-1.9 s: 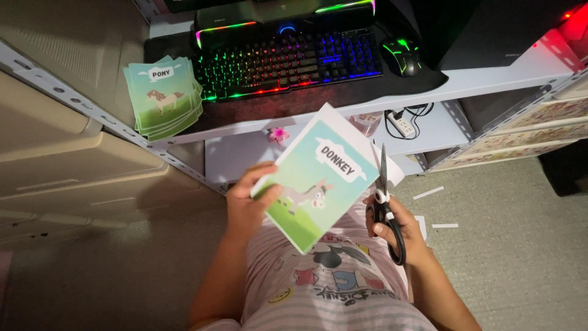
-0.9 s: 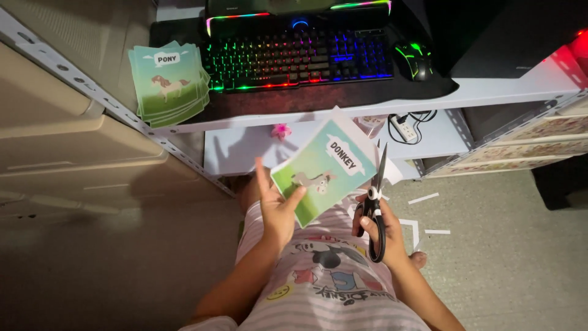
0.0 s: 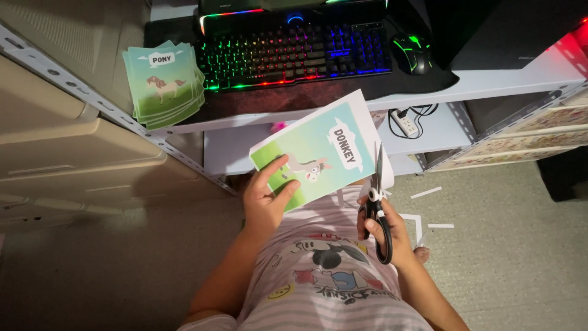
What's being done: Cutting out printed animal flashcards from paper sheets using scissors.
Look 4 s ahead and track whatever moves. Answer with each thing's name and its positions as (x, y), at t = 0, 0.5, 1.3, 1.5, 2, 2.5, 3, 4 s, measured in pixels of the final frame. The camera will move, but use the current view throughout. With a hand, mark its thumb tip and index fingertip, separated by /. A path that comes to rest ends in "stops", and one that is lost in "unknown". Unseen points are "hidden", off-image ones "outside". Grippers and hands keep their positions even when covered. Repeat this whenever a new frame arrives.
donkey flashcard: (317, 155) (314, 152) (312, 150) (312, 150) (317, 158) (321, 163) (329, 176) (334, 194)
black-handled scissors: (376, 204) (376, 209) (374, 210) (373, 210) (375, 211) (378, 211) (385, 211) (389, 206)
left hand: (302, 186)/(286, 159) (291, 177)/(280, 153) (285, 175)/(276, 153) (285, 176)/(276, 154) (289, 180)/(282, 157) (293, 182)/(287, 159) (302, 193)/(297, 169) (309, 209)/(301, 167)
right hand: (365, 220)/(359, 203) (367, 226)/(360, 207) (366, 228)/(359, 212) (366, 228)/(359, 213) (367, 229)/(362, 214) (367, 227)/(362, 212) (368, 223)/(365, 209) (371, 217)/(373, 204)

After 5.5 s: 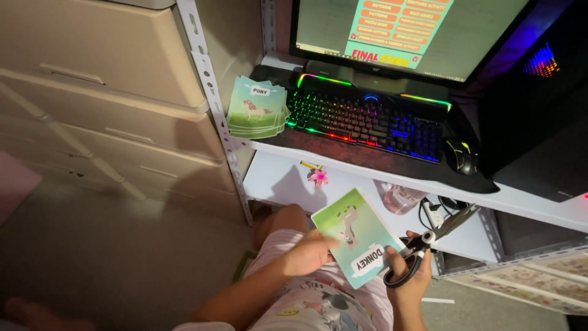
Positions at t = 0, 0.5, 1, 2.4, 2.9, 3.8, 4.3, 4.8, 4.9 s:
donkey flashcard: (357, 237) (345, 179) (359, 197) (353, 195) (352, 183) (357, 178) stops
black-handled scissors: (424, 243) (419, 249) (405, 248) (402, 252) (395, 257) (391, 261) stops
left hand: (335, 237)/(348, 222) (342, 208)/(291, 171) (348, 229)/(295, 191) (339, 225)/(289, 189) (337, 210)/(327, 185) (337, 206)/(328, 178) (339, 207)/(331, 176) (341, 212)/(335, 179) (341, 212)/(335, 179)
right hand: (392, 248)/(408, 235) (395, 265)/(402, 234) (391, 275)/(388, 239) (390, 276)/(386, 243) (387, 286)/(380, 243) (385, 292)/(374, 253) stops

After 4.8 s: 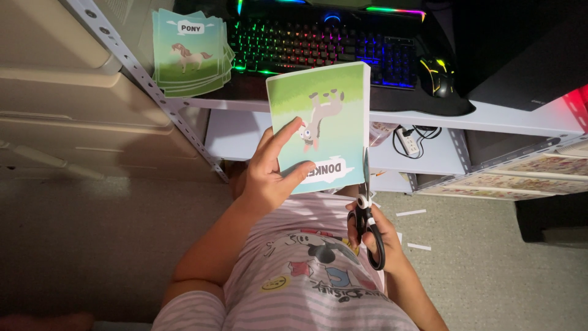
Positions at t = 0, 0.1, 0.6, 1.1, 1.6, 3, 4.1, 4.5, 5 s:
donkey flashcard: (320, 127) (319, 127) (321, 129) (334, 147) (336, 146) (346, 167) stops
black-handled scissors: (364, 210) (364, 210) (363, 209) (371, 209) (372, 208) (382, 208) stops
left hand: (309, 168)/(295, 133) (309, 169)/(295, 133) (312, 172)/(300, 134) (321, 183)/(311, 143) (324, 183)/(315, 143) (330, 198)/(324, 157) (330, 197)/(326, 157) stops
right hand: (366, 239)/(347, 205) (366, 239)/(347, 206) (358, 235)/(348, 209) (362, 228)/(352, 205) (360, 227)/(353, 205) (363, 226)/(368, 193) (363, 225)/(366, 197) (362, 224)/(369, 193) (362, 223)/(365, 199)

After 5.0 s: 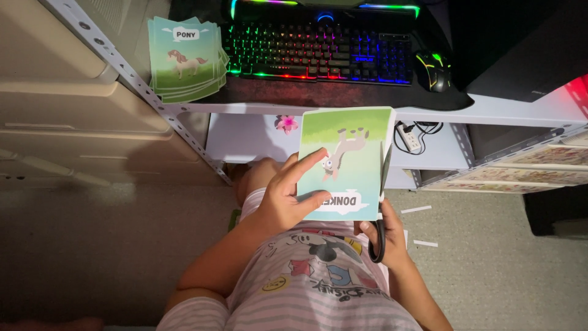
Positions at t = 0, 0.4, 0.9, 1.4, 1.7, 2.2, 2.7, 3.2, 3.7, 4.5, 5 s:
donkey flashcard: (342, 164) (342, 164) (342, 163) (346, 171) (350, 178) (353, 182) (358, 193) (356, 193) (341, 187) (184, 44) (166, 51)
black-handled scissors: (381, 204) (379, 208) (379, 208) (382, 205) (387, 201) (389, 202) (397, 196) (397, 195) (390, 196) (368, 207) (374, 204)
left hand: (327, 199)/(323, 158) (328, 200)/(324, 159) (327, 203)/(324, 161) (329, 205)/(327, 163) (331, 208)/(330, 167) (333, 212)/(333, 171) (336, 219)/(339, 178) (333, 219)/(336, 178) (323, 209)/(329, 175) (206, 30)/(211, 35) outside
right hand: (361, 221)/(364, 197) (361, 220)/(361, 202) (359, 220)/(359, 209) (362, 217)/(361, 206) (370, 218)/(371, 194) (373, 219)/(372, 192) (382, 213)/(380, 186) (379, 212)/(378, 187) (372, 214)/(371, 203) (358, 217)/(360, 202) (363, 212)/(366, 207)

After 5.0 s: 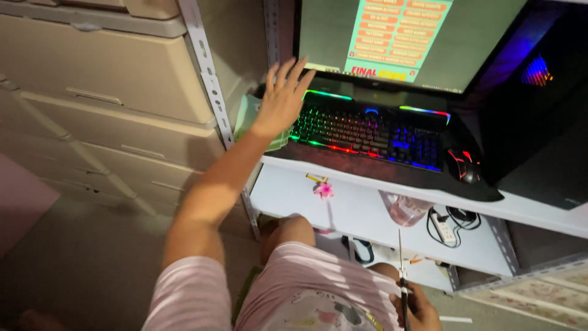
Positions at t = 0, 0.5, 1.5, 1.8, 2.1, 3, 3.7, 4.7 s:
black-handled scissors: (403, 286) (376, 275) (409, 235) (402, 247) (403, 249) (427, 252) (457, 230) (384, 278)
sheep and pig printed sheet: hidden hidden (362, 182) (358, 181) (358, 189) (365, 202) (372, 226) (317, 172)
left hand: (293, 94)/(313, 72) (294, 44)/(284, 31) (386, 233)/(389, 227) (375, 253)/(383, 238) (374, 317)/(394, 284) (337, 233)/(329, 219) (333, 246)/(322, 244) (316, 209)/(316, 213)
right hand: (392, 292)/(395, 288) (368, 284)/(370, 273) (398, 233)/(393, 233) (401, 229)/(391, 231) (383, 231)/(393, 240) (400, 243)/(407, 230) (406, 239)/(430, 242) (375, 306)/(369, 265)

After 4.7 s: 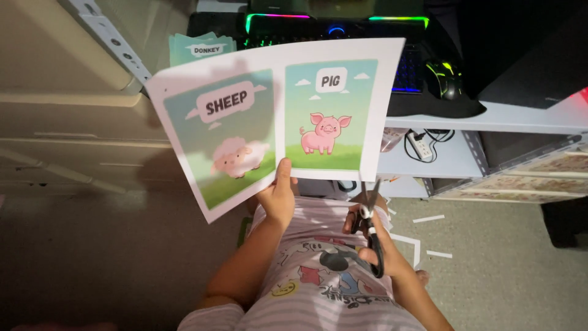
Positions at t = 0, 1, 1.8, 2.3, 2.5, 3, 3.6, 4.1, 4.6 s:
sheep and pig printed sheet: (278, 120) (284, 129) (275, 131) (273, 130) (274, 131) (272, 130) (275, 128) (278, 128) (294, 136)
left hand: (286, 162)/(286, 166) (295, 175)/(272, 158) (289, 179)/(258, 161) (289, 180)/(259, 162) (290, 182)/(259, 164) (292, 184)/(264, 168) (288, 183)/(262, 164) (293, 184)/(261, 163) (299, 189)/(269, 168)
right hand: (361, 252)/(350, 209) (364, 237)/(349, 208) (363, 242)/(345, 214) (364, 242)/(344, 213) (363, 241)/(344, 214) (362, 243)/(344, 215) (361, 242)/(346, 218) (361, 244)/(349, 218) (366, 240)/(351, 215)

